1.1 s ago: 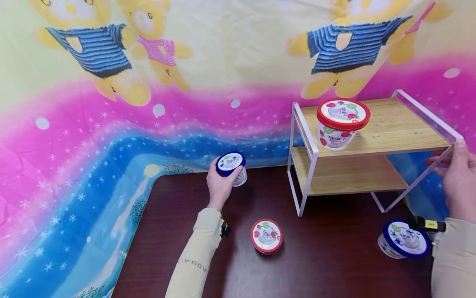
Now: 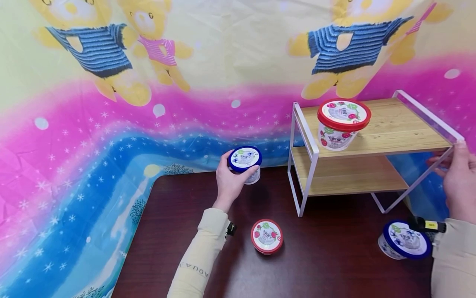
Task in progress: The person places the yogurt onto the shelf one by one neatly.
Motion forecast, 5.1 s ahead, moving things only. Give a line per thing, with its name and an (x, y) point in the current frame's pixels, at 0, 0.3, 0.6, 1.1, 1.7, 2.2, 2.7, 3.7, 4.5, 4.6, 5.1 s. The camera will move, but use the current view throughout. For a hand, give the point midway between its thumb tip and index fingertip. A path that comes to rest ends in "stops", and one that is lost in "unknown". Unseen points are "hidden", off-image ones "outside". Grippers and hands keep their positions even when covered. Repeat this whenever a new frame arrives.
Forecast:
blue-lidded yogurt cup: (245, 162) (249, 162) (252, 163) (255, 166) (263, 170) (270, 175) (277, 178) (292, 187) (309, 197) (311, 199) (319, 205)
left hand: (247, 157) (250, 159) (253, 160) (255, 163) (263, 168) (271, 173) (278, 177) (294, 185) (310, 194) (312, 196) (320, 203)

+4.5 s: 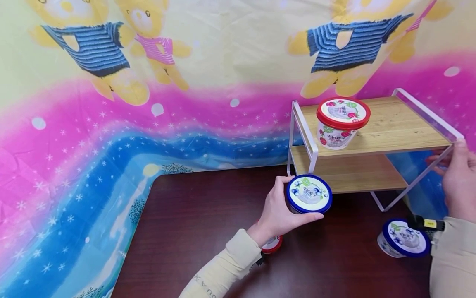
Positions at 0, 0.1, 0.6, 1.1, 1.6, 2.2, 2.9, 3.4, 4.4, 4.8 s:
blue-lidded yogurt cup: (308, 196) (311, 198) (319, 204) (327, 204) (337, 204) (346, 201) (351, 193) (347, 191) (345, 178) (341, 171)
left hand: (309, 194) (312, 195) (320, 202) (328, 204) (338, 203) (347, 200) (352, 191) (350, 188) (347, 176) (343, 165)

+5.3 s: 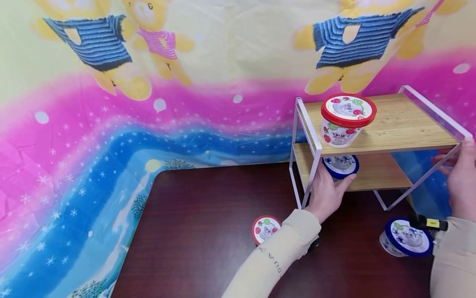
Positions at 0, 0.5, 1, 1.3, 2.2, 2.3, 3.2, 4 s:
left hand: (340, 160) (335, 160) (336, 160) (341, 160) (356, 163) (356, 165) (357, 178) (336, 170)

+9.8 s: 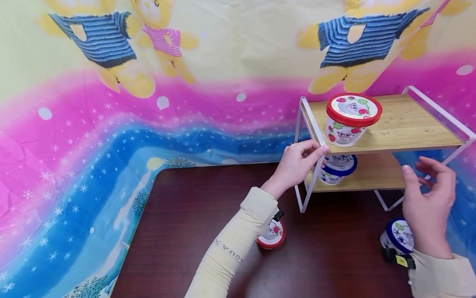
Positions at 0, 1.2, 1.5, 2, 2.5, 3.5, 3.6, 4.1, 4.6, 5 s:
right hand: (419, 162) (339, 192) (325, 198) (312, 205) (297, 216) (277, 230) (275, 231) (268, 234) stops

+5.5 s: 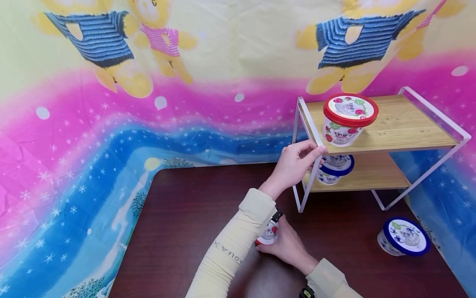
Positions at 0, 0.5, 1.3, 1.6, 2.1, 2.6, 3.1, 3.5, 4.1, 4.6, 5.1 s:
red-lidded yogurt cup: (268, 233) (269, 232) (275, 226) (278, 224) (282, 222) (286, 219) (291, 217) (297, 213) (302, 211) (307, 209) (316, 206)
right hand: (268, 231) (268, 230) (274, 224) (276, 223) (282, 219) (288, 217) (294, 214) (300, 210) (306, 207) (310, 205) (323, 203)

